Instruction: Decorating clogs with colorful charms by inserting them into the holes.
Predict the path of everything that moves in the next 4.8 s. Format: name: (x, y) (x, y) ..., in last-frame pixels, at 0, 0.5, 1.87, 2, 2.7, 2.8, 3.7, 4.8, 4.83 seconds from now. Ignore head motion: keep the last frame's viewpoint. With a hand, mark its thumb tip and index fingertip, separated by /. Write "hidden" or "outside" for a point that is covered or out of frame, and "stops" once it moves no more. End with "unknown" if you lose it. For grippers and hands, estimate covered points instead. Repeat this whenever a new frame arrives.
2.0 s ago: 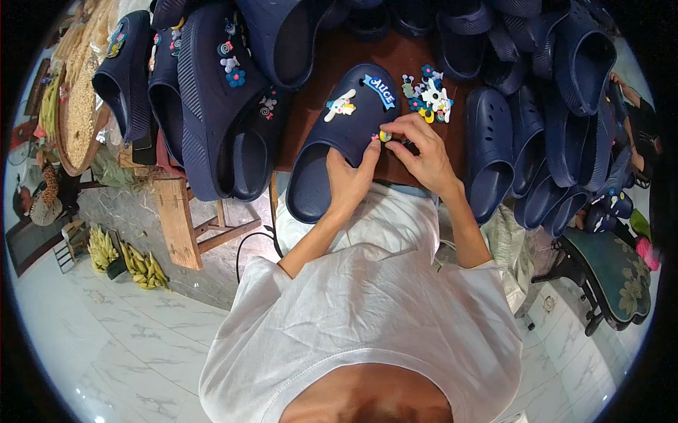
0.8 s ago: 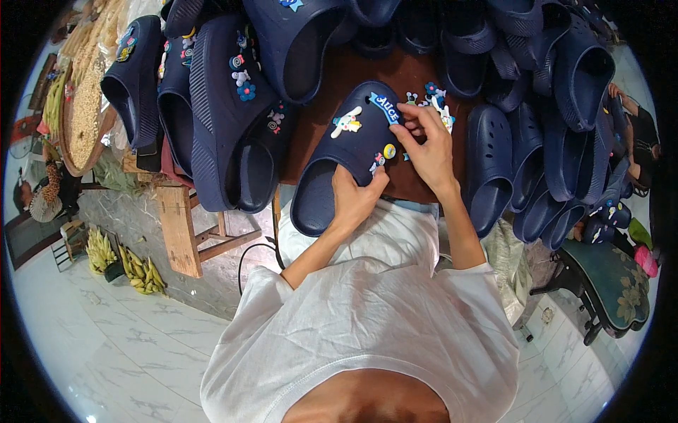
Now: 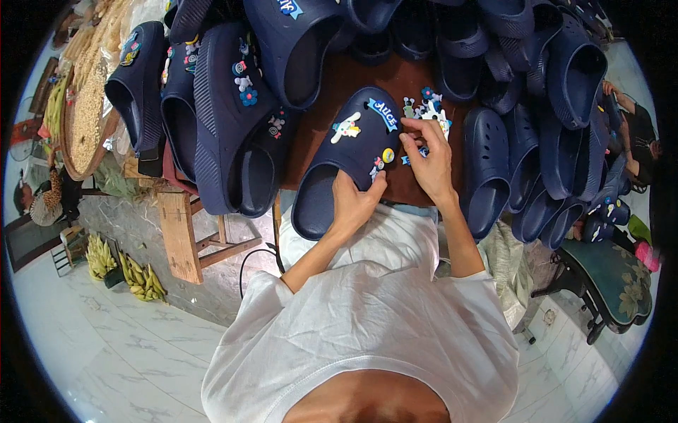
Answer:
round yellow charm: (388, 155) (384, 155) (389, 159) (390, 158) (392, 163) stops
left hand: (382, 173)/(367, 156) (365, 177)/(357, 152) (345, 128)/(364, 115) (348, 125)/(365, 112) (360, 140)/(372, 125) (362, 142)/(374, 126) (353, 145)/(371, 133) (343, 142)/(362, 128) (342, 143)/(362, 128)
right hand: (403, 137)/(404, 121) (378, 113)/(389, 109) (425, 115)/(425, 106) (426, 110)/(425, 100) (382, 121)/(387, 118) (381, 122)/(386, 119) (381, 125)/(391, 120) stops

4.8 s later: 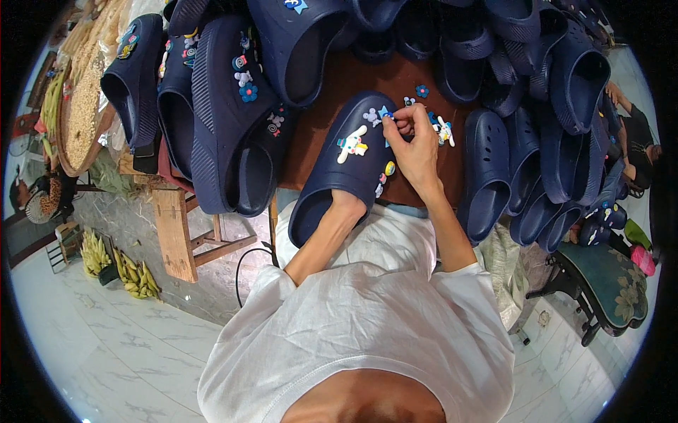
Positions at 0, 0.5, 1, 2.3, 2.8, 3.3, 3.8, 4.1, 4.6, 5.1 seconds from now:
navy clog with bunny, banner and ball charms: (344, 166) (344, 164) (343, 167) (349, 156) (391, 135) (549, 95) (574, 14) stops
round yellow charm: (390, 168) (389, 171) (389, 175) (384, 158) (436, 138) (595, 73) hidden hidden hidden hidden
small lavender mouse charm: (372, 117) (372, 118) (374, 120) (358, 105) (404, 69) outside hidden hidden hidden hidden
left hand: (343, 142)/(363, 127) (346, 144)/(366, 130) (365, 150)/(376, 134) (345, 130)/(364, 111) (380, 110)/(405, 93) (415, 214)/(436, 203) (372, 172)/(381, 158) stops
right hand: (384, 122)/(397, 116) (376, 123)/(391, 98) (384, 128)/(377, 114) (401, 160)/(421, 139) (372, 214)/(390, 176) (558, 157)/(557, 133) (598, 34)/(579, 31) (586, 31)/(566, 25) (572, 70)/(586, 69) (561, 106)/(572, 100)

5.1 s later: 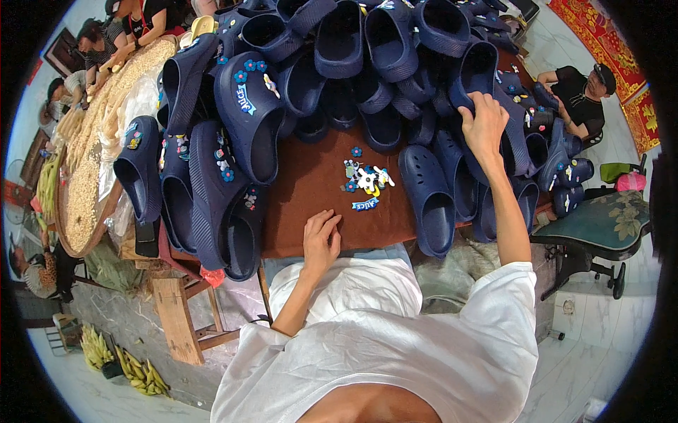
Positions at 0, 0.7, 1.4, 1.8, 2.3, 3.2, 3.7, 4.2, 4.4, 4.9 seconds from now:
navy clog with bunny, banner and heart charms: (474, 79) (454, 122) (314, 203) (308, 208) (308, 202) hidden hidden hidden hidden hidden
white bunny charm with blue hat: hidden (368, 179) (368, 179) (368, 179) (365, 177) (328, 158) (338, 178) (342, 180) (345, 180) (344, 185)
left hand: (335, 230)/(338, 216) (336, 228)/(339, 215) (292, 230)/(287, 211) (297, 238)/(284, 213) (324, 249)/(321, 233) unknown
right hand: (464, 108)/(469, 97) (442, 215)/(458, 204) (337, 279)/(332, 270) (346, 247)/(344, 239) (368, 185)/(372, 170) (335, 162)/(336, 156) (348, 178)/(342, 168) (347, 179)/(342, 170) (345, 179)/(345, 161) (348, 186)/(348, 163)

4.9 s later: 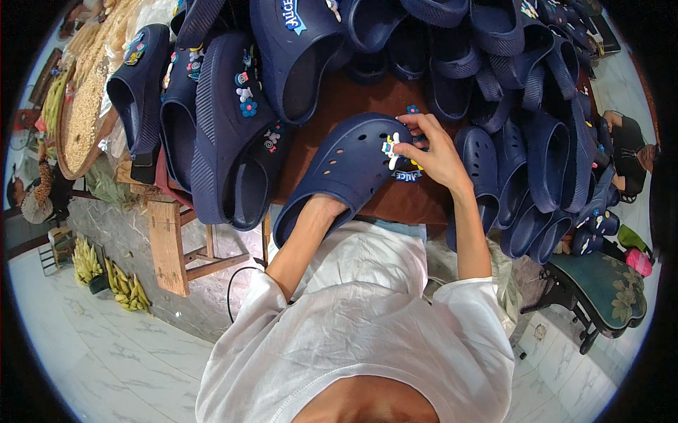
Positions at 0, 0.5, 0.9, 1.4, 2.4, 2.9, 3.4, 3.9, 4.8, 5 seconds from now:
blue Alice banner charm: (406, 176) (406, 176) (406, 176) (406, 176) (406, 175) (387, 171) (376, 179) (377, 177) stops
right hand: (395, 151)/(401, 122) (395, 154)/(396, 129) (391, 148)/(387, 126) (387, 155)/(386, 125) (415, 185)/(416, 171) (382, 189)/(393, 175) (379, 192)/(384, 176) (385, 185)/(378, 173) (387, 189)/(378, 169) (391, 192)/(393, 168)

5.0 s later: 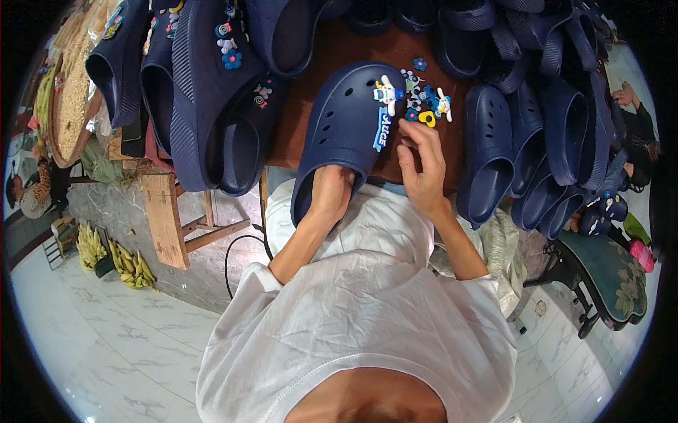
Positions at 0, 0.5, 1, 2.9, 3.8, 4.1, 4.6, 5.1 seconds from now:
navy clog with bunny, banner and heart charms: (345, 141) (342, 142) (344, 141) (338, 164) (338, 157) (337, 156) (337, 156) (344, 159)
white bunny charm with blue hat: (387, 94) (382, 94) (384, 94) (416, 144) (417, 139) (415, 138) (416, 147) (419, 155)
blue Alice banner charm: (381, 129) (378, 129) (381, 129) (397, 172) (397, 167) (397, 166) (394, 172) (394, 179)
yellow heart charm: (427, 118) (427, 118) (427, 118) (387, 119) (389, 117) (384, 116) (385, 121) (388, 127)
left hand: (343, 150)/(351, 142) (333, 161)/(343, 148) (333, 165)/(338, 154) (350, 164)/(364, 149) (349, 162)/(361, 145) (348, 165)/(358, 146) (345, 171)/(356, 144) (343, 180)/(359, 146)
right hand: (397, 150)/(399, 124) (396, 148)/(393, 124) (445, 127)/(445, 110) (394, 114)/(391, 109) (389, 122)/(386, 84) (384, 124)/(381, 85) (388, 126)/(383, 87) (393, 128)/(385, 95)

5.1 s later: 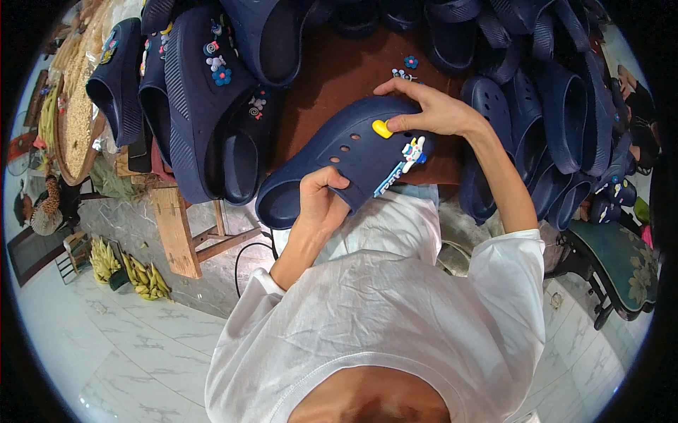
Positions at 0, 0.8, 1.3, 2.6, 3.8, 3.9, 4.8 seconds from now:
navy clog with bunny, banner and heart charms: (341, 163) (341, 172) (341, 161) (349, 151) (348, 175) stops
white bunny charm with blue hat: (414, 153) (393, 168) (398, 158) hidden hidden (424, 177) (427, 186)
blue Alice banner charm: (389, 180) (368, 194) (371, 186) (390, 181) hidden hidden (397, 203)
yellow heart charm: (382, 128) (361, 146) (365, 135) hidden (382, 149) (400, 153) (410, 161)
blue flower charm: hidden hidden (424, 126) (359, 131) (359, 156) (362, 157) (383, 154)
left hand: (340, 184)/(354, 149) (312, 186)/(334, 157) (316, 170)/(330, 148) (333, 147)/(353, 141) (340, 175)/(351, 171) (342, 176)/(353, 172) (362, 166)/(371, 159)
right hand: (387, 129)/(378, 96) (409, 121)/(406, 104) (428, 131)/(427, 120) (379, 142)/(368, 131) (369, 184)/(365, 177) (367, 184)/(364, 176) (390, 155)/(386, 141)

